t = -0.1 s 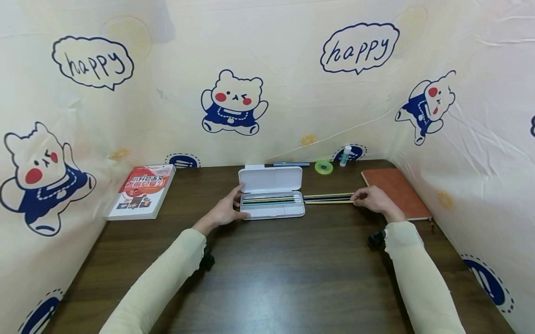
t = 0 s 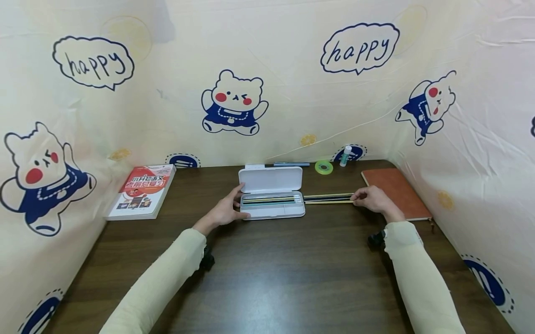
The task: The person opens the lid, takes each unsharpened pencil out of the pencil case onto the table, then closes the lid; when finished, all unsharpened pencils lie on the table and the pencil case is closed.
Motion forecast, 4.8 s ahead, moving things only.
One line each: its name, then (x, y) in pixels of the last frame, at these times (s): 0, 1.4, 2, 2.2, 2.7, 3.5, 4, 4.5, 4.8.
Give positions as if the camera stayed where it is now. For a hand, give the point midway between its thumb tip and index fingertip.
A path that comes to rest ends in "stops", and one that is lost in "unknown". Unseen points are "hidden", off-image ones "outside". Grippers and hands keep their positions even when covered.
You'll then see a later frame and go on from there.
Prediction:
teal pencil: (268, 201) (268, 201) (268, 201) (268, 201) (269, 202) (270, 201) (280, 197) (301, 197) (315, 197)
right hand: (345, 202) (307, 196) (290, 199) (287, 202) (285, 203) (286, 202) (296, 197) (317, 196) (330, 196)

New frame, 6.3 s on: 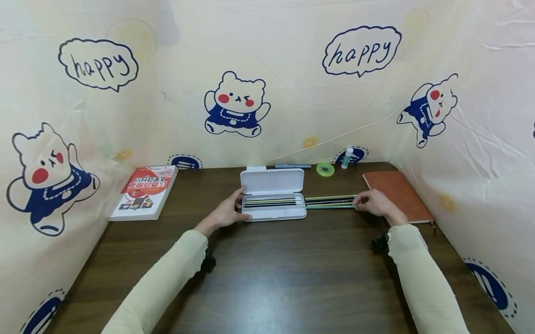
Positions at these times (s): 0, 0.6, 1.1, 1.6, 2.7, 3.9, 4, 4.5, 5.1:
red pencil: hidden hidden hidden hidden (271, 203) (298, 197) (303, 196) (323, 201) (333, 208)
right hand: (347, 206) (336, 198) (313, 196) (292, 200) (287, 206) (314, 196) (319, 196) (340, 201) (350, 206)

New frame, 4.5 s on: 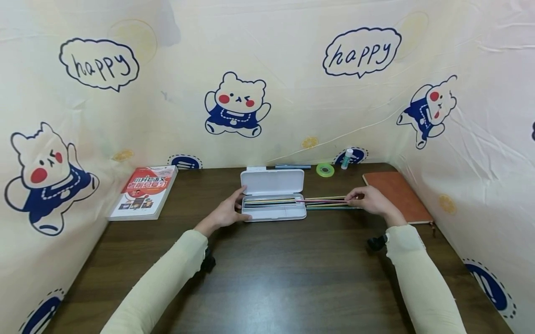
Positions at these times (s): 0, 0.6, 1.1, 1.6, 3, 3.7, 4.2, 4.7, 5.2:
red pencil: (323, 201) (333, 209) stops
right hand: (340, 201) (349, 207) (347, 209) (344, 204) (290, 201) (286, 208) (286, 207) (286, 206) (292, 201)

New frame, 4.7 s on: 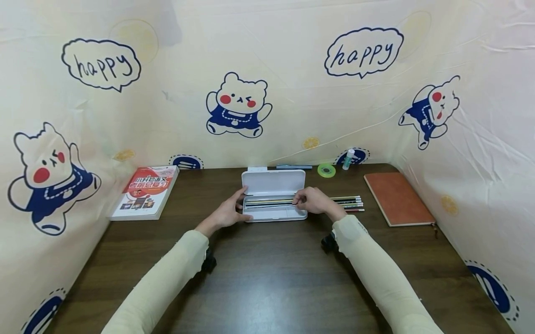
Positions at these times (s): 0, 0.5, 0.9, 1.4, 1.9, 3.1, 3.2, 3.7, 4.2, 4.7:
dark navy pencil: (272, 204) (279, 204) (292, 202) (314, 200) (329, 203) (335, 213) stops
right hand: (288, 207) (293, 202) (307, 199) (331, 199) (345, 204) (347, 211) (346, 210) (330, 200) (306, 197) (290, 202)

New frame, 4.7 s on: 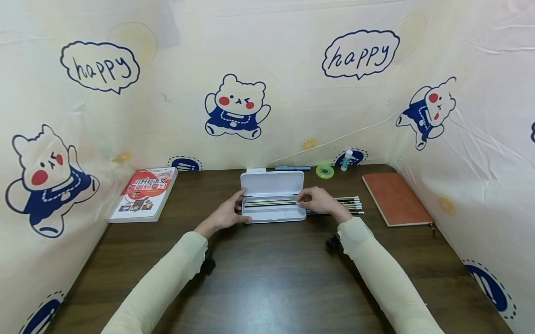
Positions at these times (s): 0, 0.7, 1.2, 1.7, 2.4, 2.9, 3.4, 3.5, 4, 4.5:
gray-blue pencil: (269, 205) (269, 205) (270, 205) (271, 205) (283, 203) (306, 201) (327, 205) (329, 207) (333, 214) (334, 217)
right hand: (289, 203) (285, 208) (285, 209) (285, 206) (301, 200) (322, 200) (342, 205) (344, 206) (349, 211) (349, 213)

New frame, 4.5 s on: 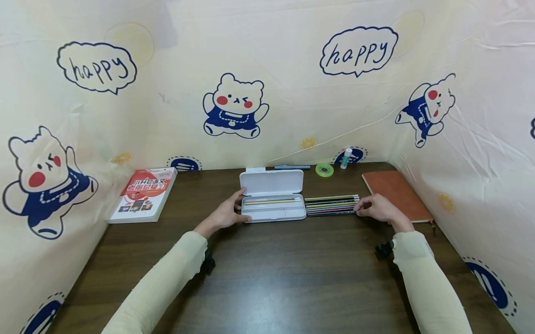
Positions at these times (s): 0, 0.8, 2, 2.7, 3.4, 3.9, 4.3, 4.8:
yellow pencil: (269, 201) (269, 201) (269, 201) (270, 204) (271, 206) (271, 206) (277, 206) (293, 206)
right hand: (349, 212) (339, 203) (292, 199) (286, 207) (286, 208) (286, 206) (292, 203) (308, 203)

